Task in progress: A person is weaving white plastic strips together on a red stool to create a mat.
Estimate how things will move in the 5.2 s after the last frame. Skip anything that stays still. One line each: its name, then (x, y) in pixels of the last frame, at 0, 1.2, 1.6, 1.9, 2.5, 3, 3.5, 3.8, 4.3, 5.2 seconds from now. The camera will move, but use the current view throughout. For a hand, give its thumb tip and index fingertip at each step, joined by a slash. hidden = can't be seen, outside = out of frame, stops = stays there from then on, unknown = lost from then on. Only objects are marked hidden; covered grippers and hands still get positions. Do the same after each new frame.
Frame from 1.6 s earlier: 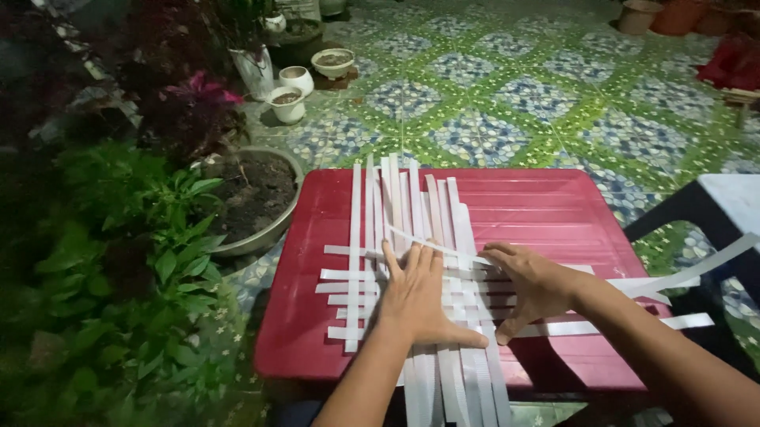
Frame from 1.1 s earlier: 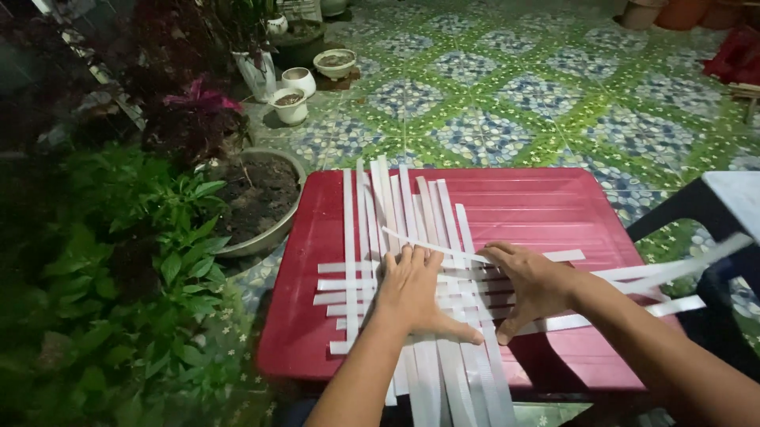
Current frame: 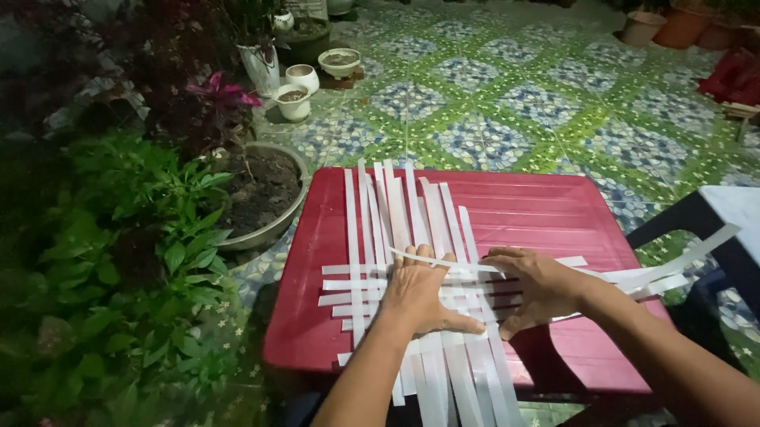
left hand: (483, 333)/(452, 263) (407, 360)/(414, 270) (414, 369)/(411, 274) (405, 354)/(409, 266) (396, 337)/(409, 267) (393, 322)/(410, 269) (393, 299)/(413, 269) (391, 303)/(414, 269) (391, 316)/(414, 269) (481, 313)/(464, 273)

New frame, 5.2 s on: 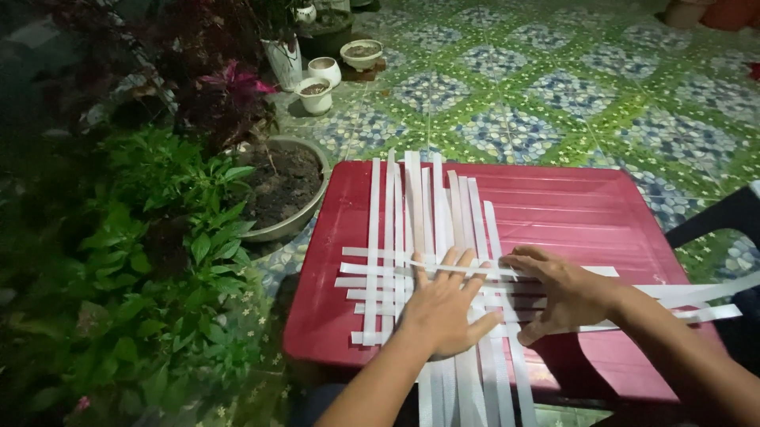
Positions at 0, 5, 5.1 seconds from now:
left hand: (505, 313)/(487, 270) (507, 315)/(509, 276) (507, 316)/(510, 276)
right hand: (524, 344)/(503, 259) (558, 410)/(556, 399) (557, 393)/(559, 390)

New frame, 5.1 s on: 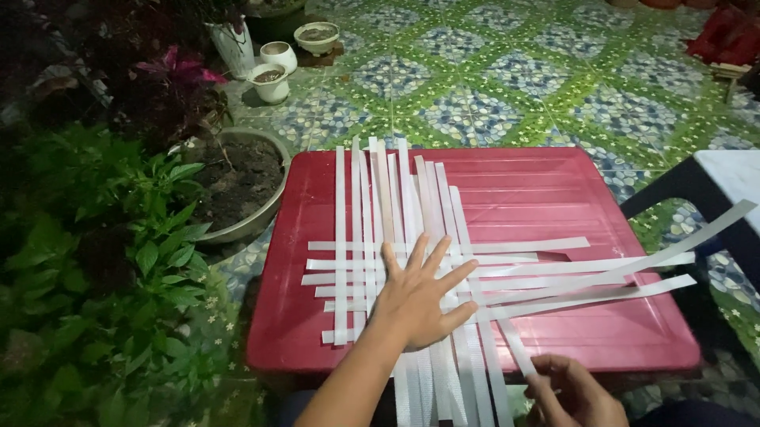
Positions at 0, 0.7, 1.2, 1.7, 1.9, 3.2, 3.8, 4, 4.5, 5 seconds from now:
single white plastic strip: (526, 368) (539, 369) (541, 367) (534, 369) (545, 369) (543, 354) (544, 360) (561, 357) (573, 343) (554, 343)
right hand: (528, 372)/(530, 369) (513, 312)/(502, 319) (517, 316)/(510, 318) (504, 322)/(500, 339) (513, 310)/(505, 332) (520, 315)/(521, 334) (503, 294)/(506, 294) (529, 287)/(532, 293) (554, 283)/(561, 295) (529, 282)/(531, 306)

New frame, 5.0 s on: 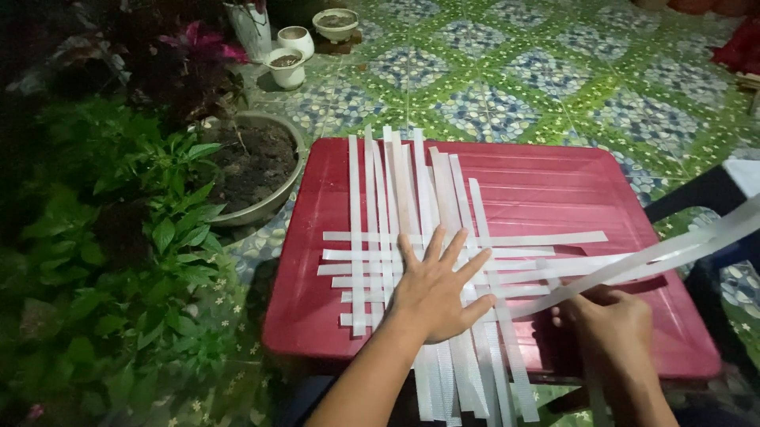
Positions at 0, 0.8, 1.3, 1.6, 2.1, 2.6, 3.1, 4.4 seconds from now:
single white plastic strip: (578, 344) (583, 342) (567, 338) (568, 337) (564, 335) (568, 326) (568, 324) hidden
right hand: (555, 282)/(555, 306) (564, 285)/(570, 298) (540, 285)/(540, 281) (541, 280)/(535, 280) (542, 282)/(539, 275) (538, 276)/(517, 264) (533, 276)/(518, 266) unknown

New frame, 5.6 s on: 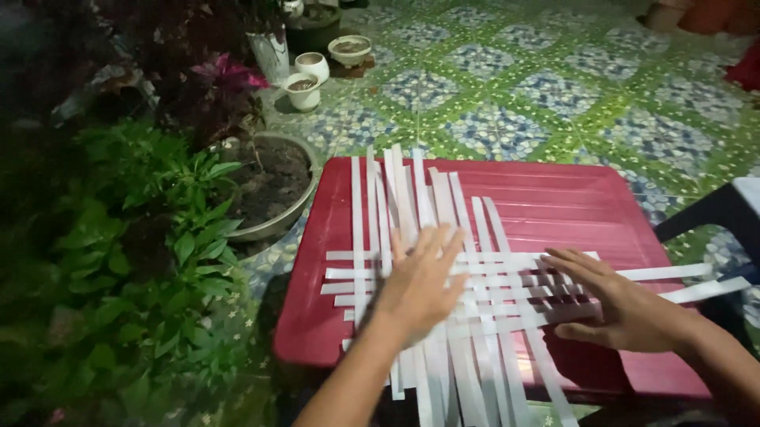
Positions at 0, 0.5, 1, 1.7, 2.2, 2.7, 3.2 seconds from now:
single white plastic strip: (526, 318) (525, 307) (513, 299) stops
left hand: (470, 274)/(462, 227) (407, 262)/(401, 234) (414, 262)/(406, 231) (418, 263)/(415, 231) stops
right hand: (559, 333)/(539, 259) (542, 341)/(517, 257) (526, 341)/(506, 255) (508, 337)/(488, 249) (494, 336)/(475, 258) (474, 351)/(448, 259) (470, 338)/(442, 267)

